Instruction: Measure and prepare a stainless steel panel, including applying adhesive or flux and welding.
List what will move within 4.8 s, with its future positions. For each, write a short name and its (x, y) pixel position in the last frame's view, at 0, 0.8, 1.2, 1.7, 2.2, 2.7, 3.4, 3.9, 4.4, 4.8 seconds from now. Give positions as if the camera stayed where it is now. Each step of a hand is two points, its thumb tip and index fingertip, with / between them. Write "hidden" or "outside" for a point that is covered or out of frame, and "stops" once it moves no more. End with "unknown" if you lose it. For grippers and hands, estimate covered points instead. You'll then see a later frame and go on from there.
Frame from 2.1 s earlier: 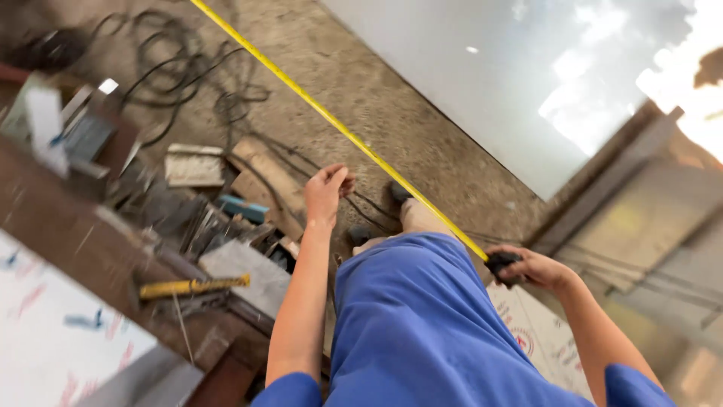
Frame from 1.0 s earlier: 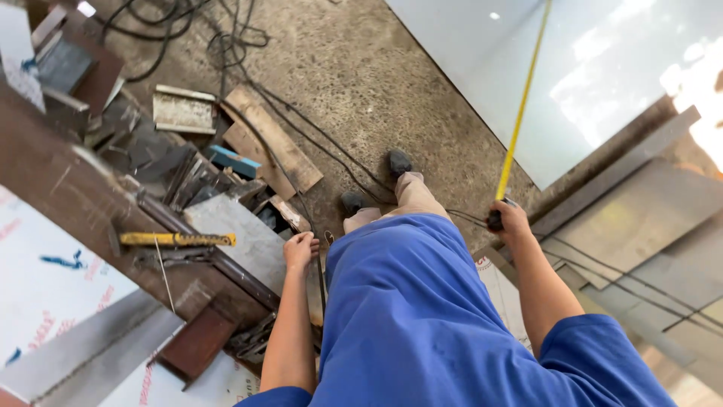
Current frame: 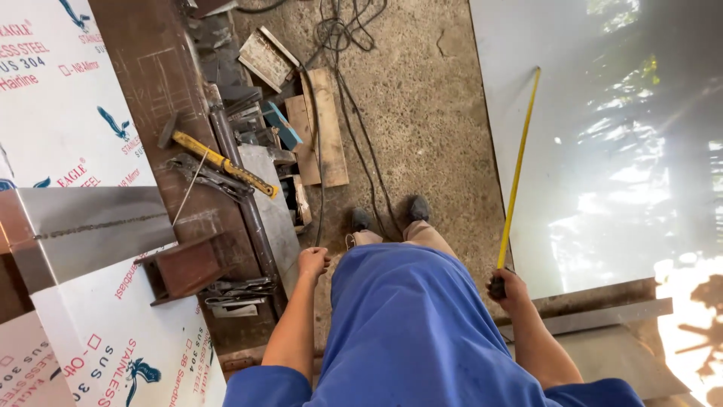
black tape measure with yellow blade: (497, 286) (489, 288) (494, 288) (503, 296) (510, 163) (479, 242) (457, 281) (461, 222) (450, 161) (340, 84)
left hand: (325, 248)/(326, 251) (325, 224)/(326, 227) (324, 231)/(324, 233) (319, 239)/(320, 242) (315, 248)/(316, 251) (319, 250)/(320, 252) (316, 236)/(318, 239) (316, 258)/(319, 261) (344, 252)/(343, 255) (332, 258)/(340, 260)
right hand: (496, 269)/(495, 270) (491, 272)/(491, 274) (496, 274)/(496, 277) (509, 279)/(511, 284) (513, 152)/(511, 153) (475, 231)/(476, 231) (454, 267)/(454, 269) (455, 211)/(455, 212) (446, 167)/(438, 149) (338, 84)/(328, 74)

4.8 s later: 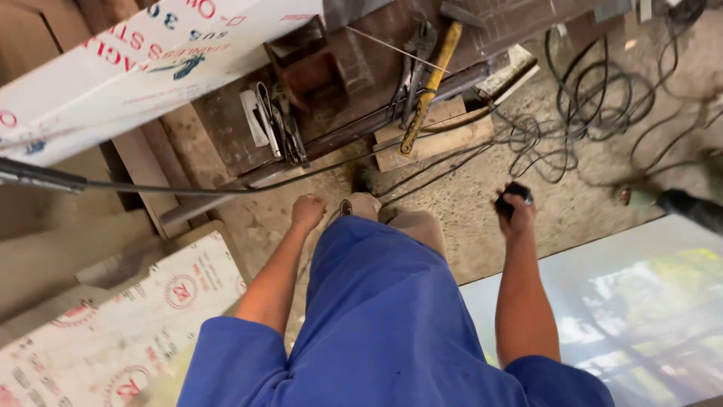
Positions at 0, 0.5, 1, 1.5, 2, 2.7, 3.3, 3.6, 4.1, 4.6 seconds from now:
black tape measure with yellow blade: (512, 200) outside outside outside outside outside hidden hidden hidden hidden
thin welding rod: (398, 50) (398, 50) (398, 50) (405, 47) (297, 189) outside outside (125, 223) (129, 174) (90, 157)
black electrode holder with cable: (40, 176) (40, 176) (40, 176) (40, 176) (40, 176) (37, 124) outside (249, 179) (325, 195) (336, 222)
left hand: (326, 203)/(325, 210) (325, 269)/(330, 269) (344, 254)/(346, 257) (308, 190)/(308, 186) (318, 222)/(325, 214) outside outside (133, 248)/(139, 258) (200, 209)/(207, 202) (169, 168)/(172, 159)
right hand: (510, 196)/(517, 182) outside (459, 26)/(466, 12) (433, 77)/(439, 80) (337, 230)/(340, 224) (11, 178)/(5, 161) outside (213, 218)/(219, 200) (287, 229)/(326, 173) (325, 228)/(317, 218)

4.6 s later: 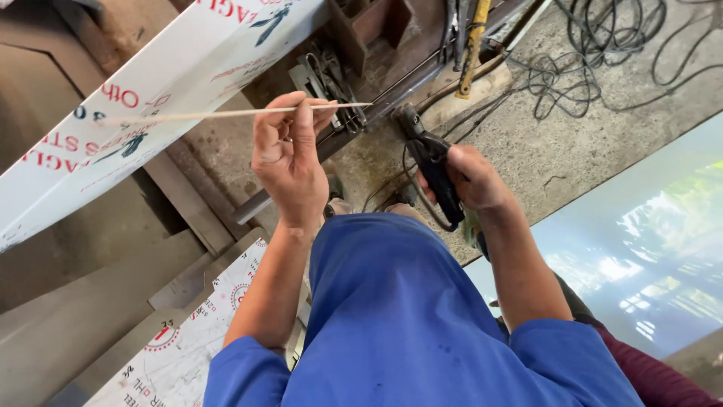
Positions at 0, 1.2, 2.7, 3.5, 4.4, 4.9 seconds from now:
thin welding rod: (235, 113) (283, 51) (368, 85) (361, 86) (333, 96) (344, 114)
black electrode holder with cable: (430, 167) (425, 162) (434, 171) (442, 171) (440, 179) (435, 191)
left hand: (309, 112)/(309, 103) (332, 107)/(334, 80) (428, 119)/(429, 97) (445, 115)/(447, 95) (465, 125)/(473, 124) (470, 139)/(471, 144)
right hand: (445, 160)/(419, 162) (442, 171)/(421, 146) (476, 147)/(428, 151) (482, 148)/(435, 149) (455, 174)/(436, 165) (462, 181)/(443, 208)

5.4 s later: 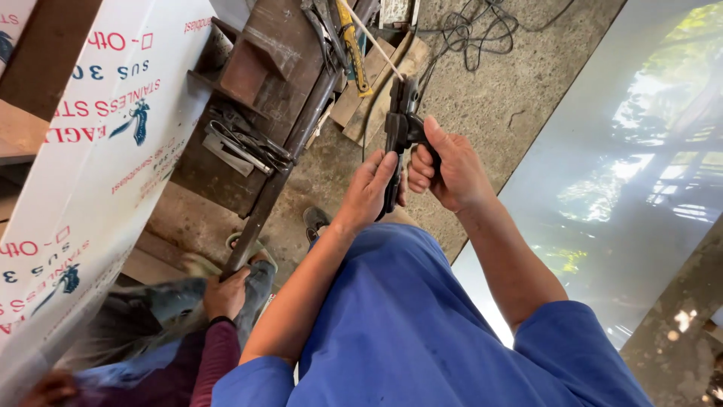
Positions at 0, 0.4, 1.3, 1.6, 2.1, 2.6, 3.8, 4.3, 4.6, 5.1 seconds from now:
thin welding rod: (371, 37) (435, 52) (395, 38) hidden hidden hidden hidden hidden hidden hidden
black electrode holder with cable: (398, 138) (403, 141) (394, 124) (386, 151) (396, 162) (402, 168) (400, 170) (401, 173) (401, 173) (405, 160)
left hand: (393, 155)/(398, 168) (404, 166)/(393, 172) (388, 138)/(399, 162) (364, 107)/(379, 122) (395, 121)/(393, 114) (372, 96)/(407, 111) (357, 78)/(404, 142) (348, 84)/(398, 147) (360, 80)/(393, 149) (362, 58)/(412, 118)
right hand: (437, 118)/(433, 161) (442, 133)/(443, 173) (431, 92)/(388, 112) (407, 121)/(379, 128) (428, 118)/(383, 140) (428, 124)/(389, 133) (401, 190)/(380, 177) (393, 192)/(382, 182) (393, 194)/(383, 185) (416, 174)/(392, 157)

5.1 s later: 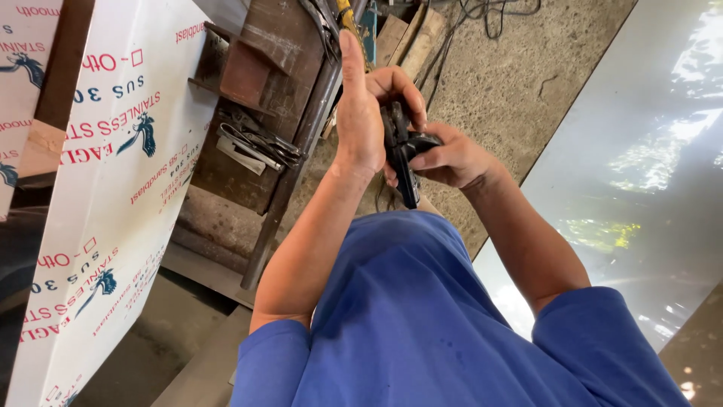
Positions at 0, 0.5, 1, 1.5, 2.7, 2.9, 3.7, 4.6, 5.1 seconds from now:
thin welding rod: hidden hidden hidden hidden (419, 75) (419, 75) (436, 86) outside outside
black electrode holder with cable: (401, 151) (405, 154) (405, 153) (410, 149) (494, 119) (460, 127) (453, 141) (523, 21) (535, 34)
left hand: (339, 50)/(403, 108) (341, 47)/(405, 102) (347, 47)/(403, 109) (355, 41)/(395, 113) (406, 133)/(401, 138) (409, 117)/(406, 120) (421, 105)/(419, 103) outside outside
right hand: (417, 165)/(392, 148) (412, 165)/(392, 154) (410, 163)/(395, 156) (407, 161)/(395, 155) (504, 111)/(487, 106) (471, 118)/(458, 116) (450, 138)/(446, 140) outside/(505, 14) outside/(514, 21)

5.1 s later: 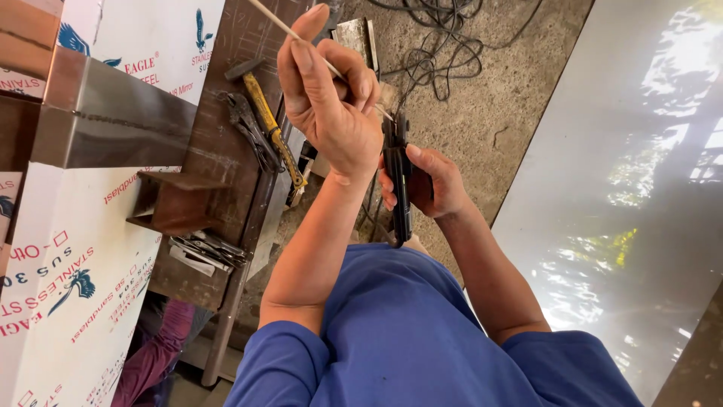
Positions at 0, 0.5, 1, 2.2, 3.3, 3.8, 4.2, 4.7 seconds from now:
thin welding rod: (316, 54) (328, 56) (361, 47) (330, 54) (356, 93) (349, 100) (337, 119) (321, 85)
black electrode holder with cable: (398, 175) (402, 176) (406, 164) (417, 152) (431, 162) (426, 166) (414, 184) (380, 140)
left hand: (300, 64)/(325, 31) (338, 82)/(357, 41) (389, 87)/(397, 66) (407, 97)/(405, 79) (379, 123)/(388, 119) (377, 117)/(385, 120) (346, 126)/(356, 128) (336, 201)/(343, 206)
right hand: (416, 144)/(382, 163) (418, 145)/(391, 170) (428, 135)/(394, 155) (433, 123)/(403, 130) (407, 193)/(427, 164) (404, 202)/(427, 170) (413, 189)/(411, 185) (388, 156)/(396, 149)

